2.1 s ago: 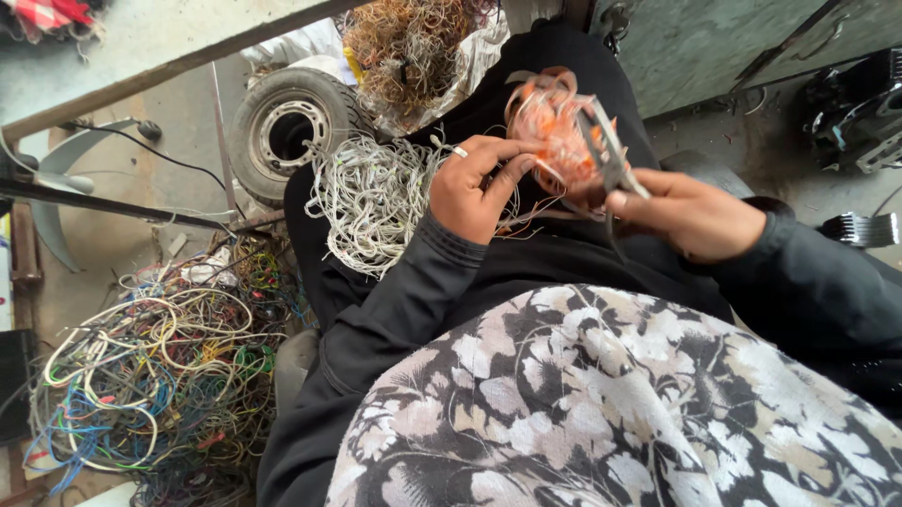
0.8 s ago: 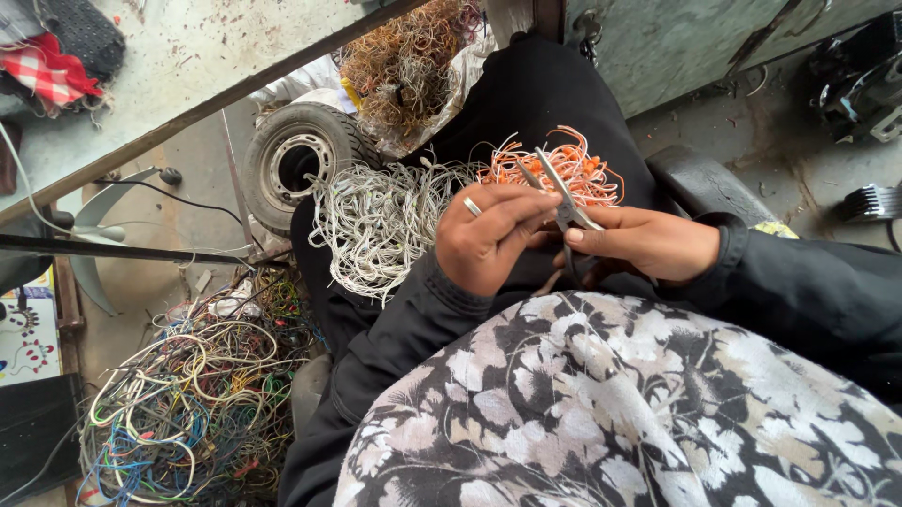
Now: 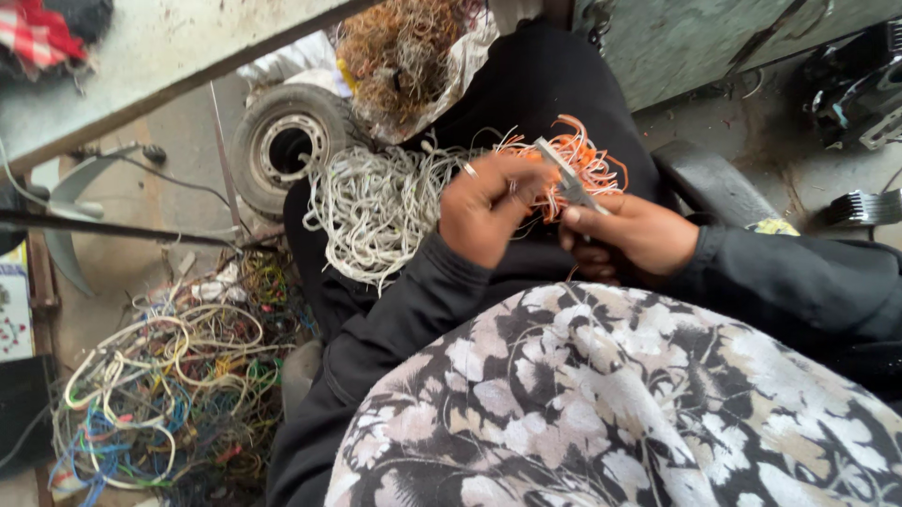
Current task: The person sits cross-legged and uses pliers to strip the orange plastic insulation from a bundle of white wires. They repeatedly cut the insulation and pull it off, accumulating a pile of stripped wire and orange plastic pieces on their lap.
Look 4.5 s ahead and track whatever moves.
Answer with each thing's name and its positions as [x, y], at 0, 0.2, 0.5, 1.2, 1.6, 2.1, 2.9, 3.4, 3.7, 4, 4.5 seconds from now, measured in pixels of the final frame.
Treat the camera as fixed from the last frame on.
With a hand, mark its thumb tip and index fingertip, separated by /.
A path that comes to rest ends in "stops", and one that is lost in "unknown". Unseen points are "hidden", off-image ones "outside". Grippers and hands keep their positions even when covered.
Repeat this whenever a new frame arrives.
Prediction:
metal long-nose pliers: [574, 192] [592, 171] [601, 161] [587, 193] [561, 220] [572, 212] [573, 198] [595, 163] [598, 158] [596, 159] [580, 199]
orange and white wire bundle: [567, 172] [536, 183] [536, 183] [525, 182] [556, 172] [578, 172] [564, 178] [545, 181] [547, 163] [547, 163] [528, 181]
left hand: [540, 186]/[543, 170] [461, 140]/[464, 132] [507, 168]/[502, 162] [482, 163]/[480, 144] [506, 172]/[507, 149] [541, 209]/[553, 191] [529, 191]/[524, 171] [526, 199]/[523, 186] [515, 199]/[517, 172] [513, 184]/[500, 162] [502, 170]/[502, 148]
right hand: [572, 213]/[576, 243] [586, 192]/[582, 223] [596, 174]/[583, 201] [589, 216]/[549, 204] [574, 237]/[532, 239] [584, 229]/[537, 222] [572, 220]/[573, 252] [593, 187]/[581, 215] [597, 178]/[583, 208] [596, 179]/[584, 208] [582, 222]/[541, 209]

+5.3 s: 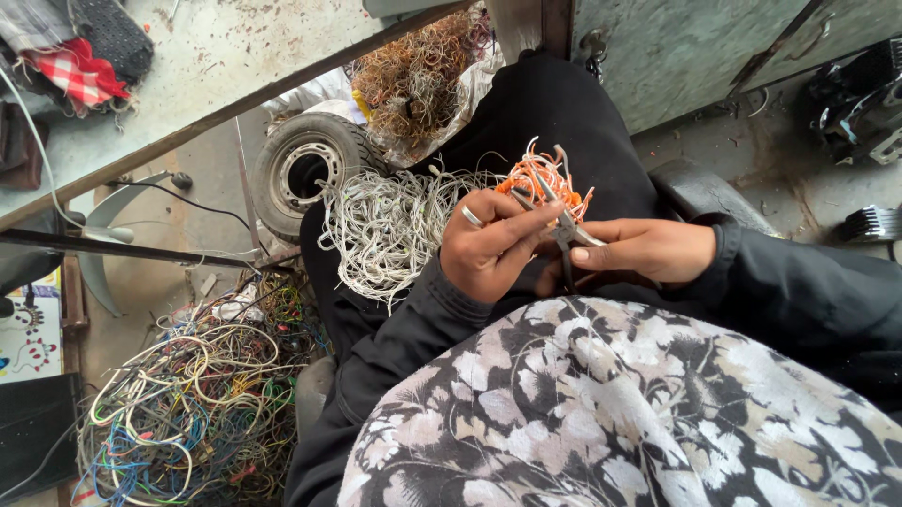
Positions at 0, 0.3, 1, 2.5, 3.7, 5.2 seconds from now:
metal long-nose pliers: [564, 228] [570, 221] [570, 220] [588, 195] [569, 238] [568, 226]
left hand: [542, 231]/[556, 204] [541, 227]/[550, 206] [543, 223]/[537, 203] [468, 170]/[467, 157] [505, 196]/[505, 178] [546, 232]/[556, 213]
right hand: [578, 249]/[535, 252] [575, 244]/[557, 261] [573, 248]/[546, 241] [569, 224]/[581, 234] [568, 257]/[531, 244] [564, 246]/[548, 258]

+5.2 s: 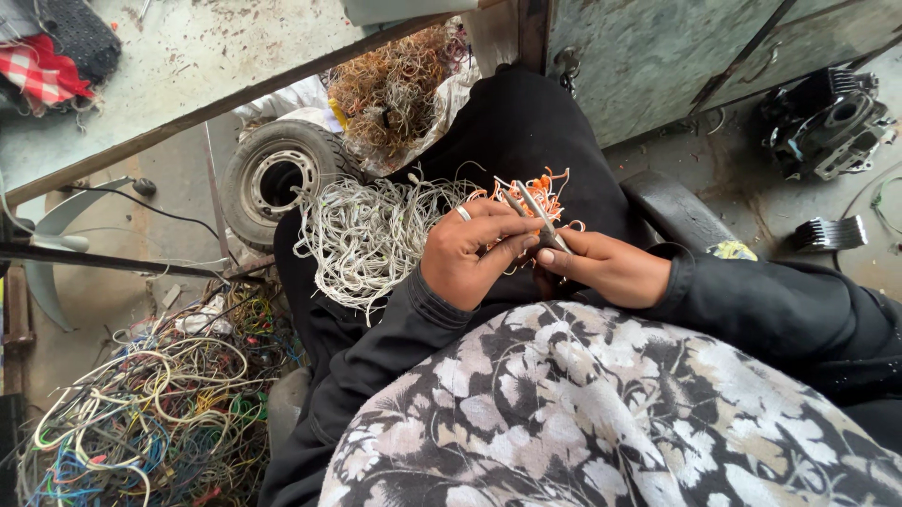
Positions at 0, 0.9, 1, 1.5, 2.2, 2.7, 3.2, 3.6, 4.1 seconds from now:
metal long-nose pliers: [548, 234] [574, 193] [576, 192] [566, 186] [543, 242] [534, 248] [538, 236] [533, 234] [576, 206]
orange and white wire bundle: [524, 208] [520, 217] [520, 217] [519, 214] [502, 212] [513, 223] [514, 221] [525, 214] [516, 240]
left hand: [529, 240]/[539, 221] [454, 184]/[463, 178] [489, 202]/[489, 192] [485, 209]/[478, 200] [465, 191]/[469, 190] [493, 213]/[494, 198] [514, 237]/[510, 212] [510, 227]/[511, 209] [520, 225]/[520, 202]
right hand: [545, 253]/[529, 265] [566, 216]/[576, 241] [570, 214]/[578, 241] [561, 205]/[561, 231] [544, 257]/[510, 259] [536, 267]/[504, 261] [538, 257]/[507, 260] [537, 255]/[503, 251] [573, 253]/[550, 228]

